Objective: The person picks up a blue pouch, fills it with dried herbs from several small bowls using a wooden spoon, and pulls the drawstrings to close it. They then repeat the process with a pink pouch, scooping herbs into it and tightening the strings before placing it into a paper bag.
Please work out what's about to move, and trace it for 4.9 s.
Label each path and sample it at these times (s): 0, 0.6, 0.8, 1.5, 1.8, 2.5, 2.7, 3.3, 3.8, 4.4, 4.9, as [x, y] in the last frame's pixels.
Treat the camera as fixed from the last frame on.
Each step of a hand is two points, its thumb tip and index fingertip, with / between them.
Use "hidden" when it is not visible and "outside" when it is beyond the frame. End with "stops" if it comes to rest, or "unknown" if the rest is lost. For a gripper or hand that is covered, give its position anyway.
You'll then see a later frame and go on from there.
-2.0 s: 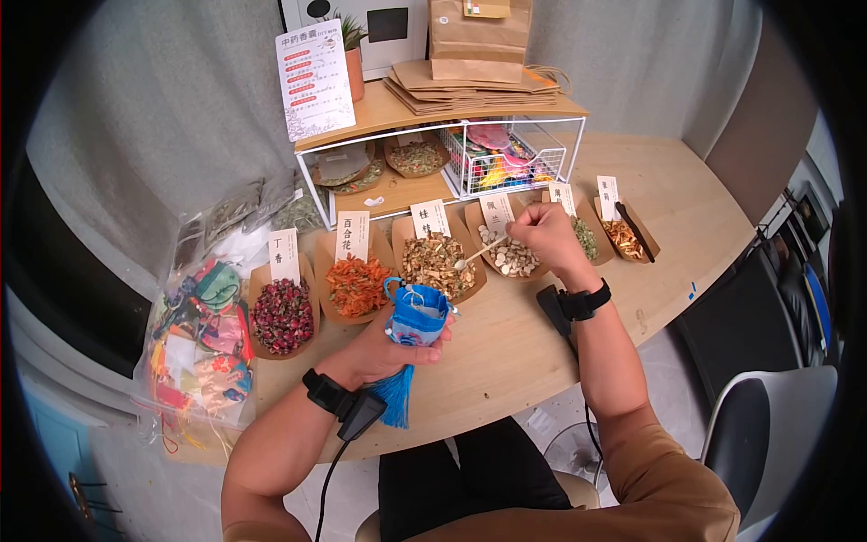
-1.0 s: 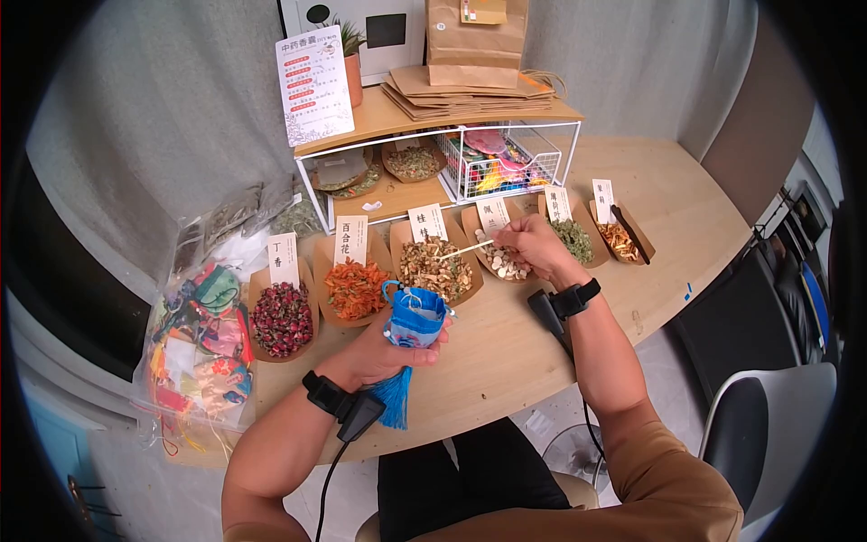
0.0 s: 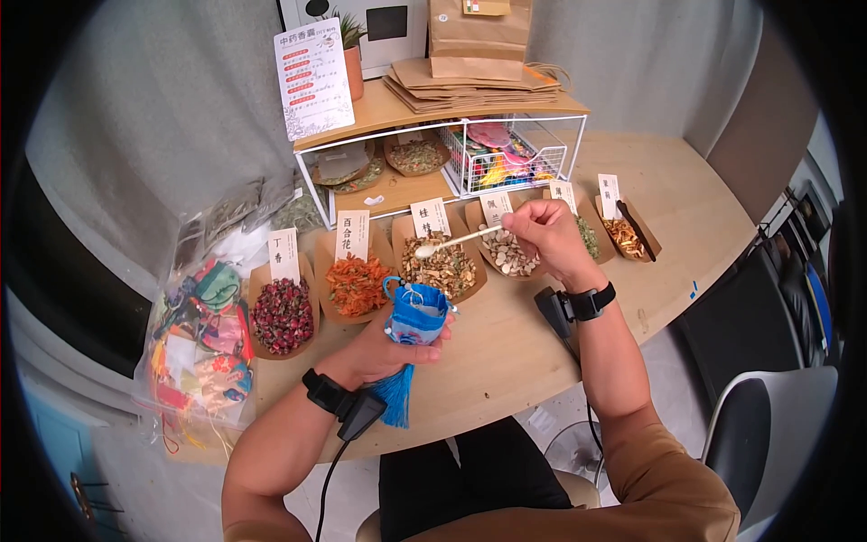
small wooden spoon: [461, 240] [472, 252] [472, 251] [468, 243] [462, 253] [479, 251] [473, 254] [471, 248] [471, 241] [457, 265] [477, 252]
right hand: [505, 219]/[515, 233] [495, 236]/[506, 249] [497, 232]/[505, 244] [501, 227]/[513, 238] [502, 224]/[513, 241] [505, 232]/[515, 241] [493, 241]/[505, 252] [498, 232]/[505, 242] [502, 225]/[515, 237] [501, 235]/[506, 244] [502, 237]/[515, 248]

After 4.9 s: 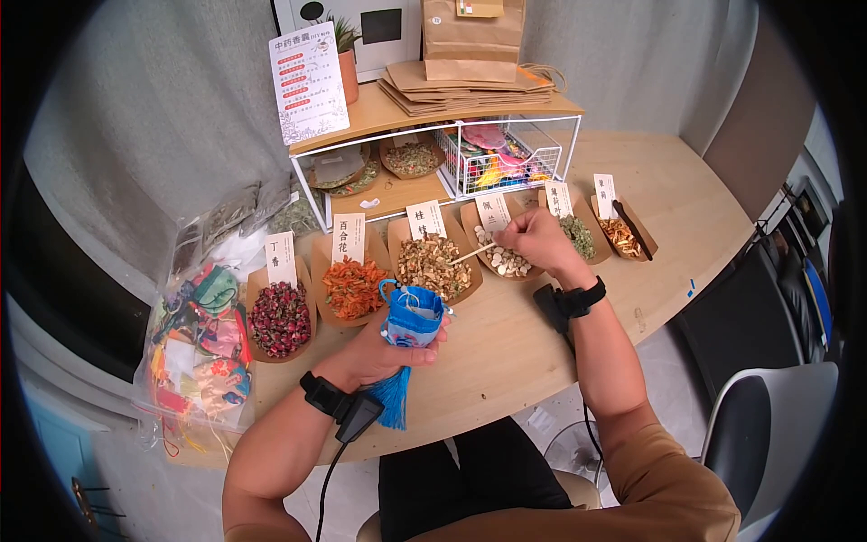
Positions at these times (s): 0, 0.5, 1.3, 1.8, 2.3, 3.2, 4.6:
small wooden spoon: [473, 253] [464, 249] [456, 249] [465, 238] [465, 254] [463, 242] [467, 255]
right hand: [497, 238]/[510, 249] [490, 233]/[499, 247] [496, 225]/[506, 243] [499, 219]/[509, 231] [489, 239]/[503, 254] [495, 229]/[506, 242] [496, 241]/[507, 251]

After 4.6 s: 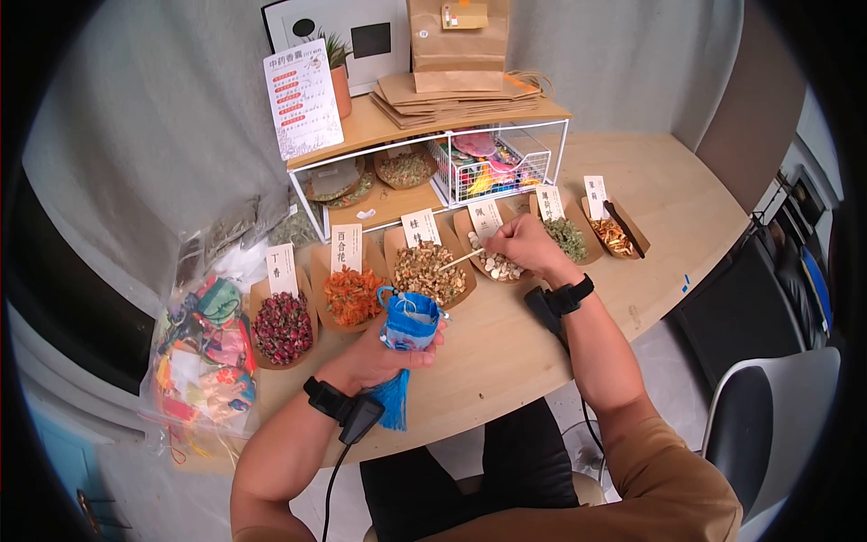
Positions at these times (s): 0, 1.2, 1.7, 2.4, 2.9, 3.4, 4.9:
small wooden spoon: [461, 260] [456, 247] [444, 282] [464, 259] [458, 257] [458, 248] [458, 259]

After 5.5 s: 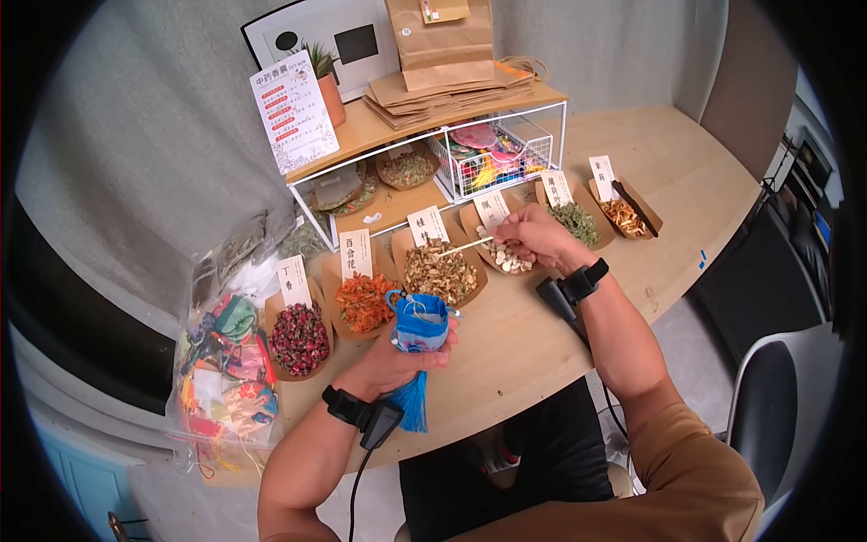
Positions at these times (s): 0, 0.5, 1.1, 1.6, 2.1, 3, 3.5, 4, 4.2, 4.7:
small wooden spoon: [463, 248] [452, 274] [479, 245] [469, 258] [467, 252] [450, 279] [478, 253] [464, 258] stops

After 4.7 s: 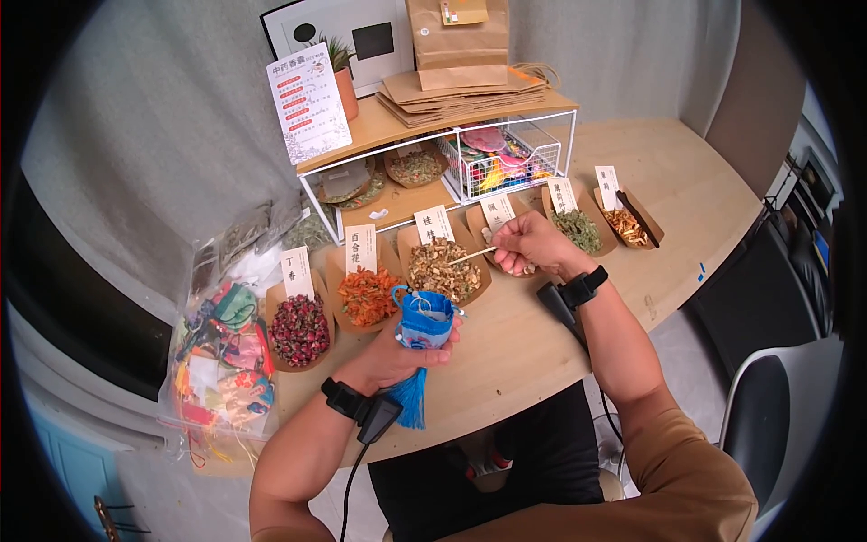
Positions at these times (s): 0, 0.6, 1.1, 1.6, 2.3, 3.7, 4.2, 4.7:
small wooden spoon: [471, 256] [472, 247] [461, 268] [454, 279] [462, 246] [482, 231] [480, 242] [485, 242]
right hand: [494, 239]/[497, 249] [501, 231]/[500, 241] [498, 241]/[496, 250] [495, 261]/[490, 260] [504, 225]/[500, 228] [507, 212]/[505, 222] [504, 227]/[508, 242] [507, 225]/[516, 237]

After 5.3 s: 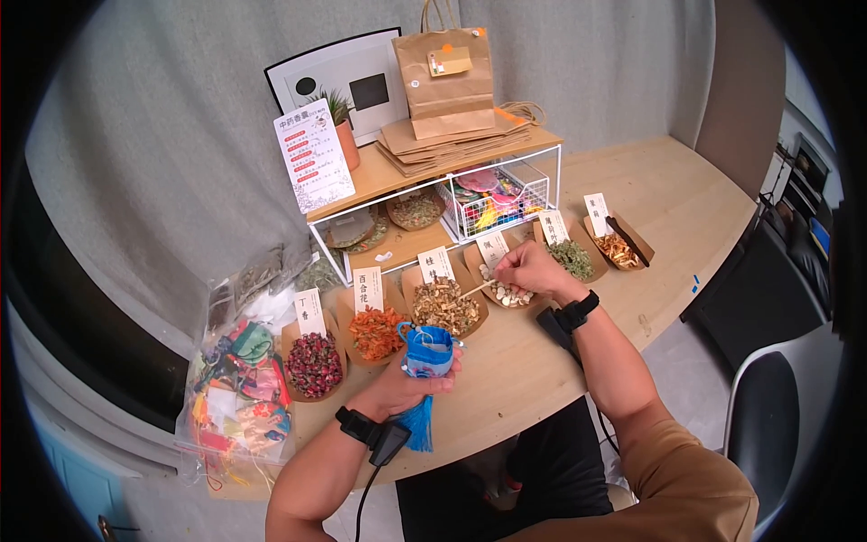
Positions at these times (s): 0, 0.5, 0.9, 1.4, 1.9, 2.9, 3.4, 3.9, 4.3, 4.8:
small wooden spoon: [475, 290] [474, 290] [474, 288] [472, 288] [472, 282] [452, 310] [453, 302] [473, 289] stops

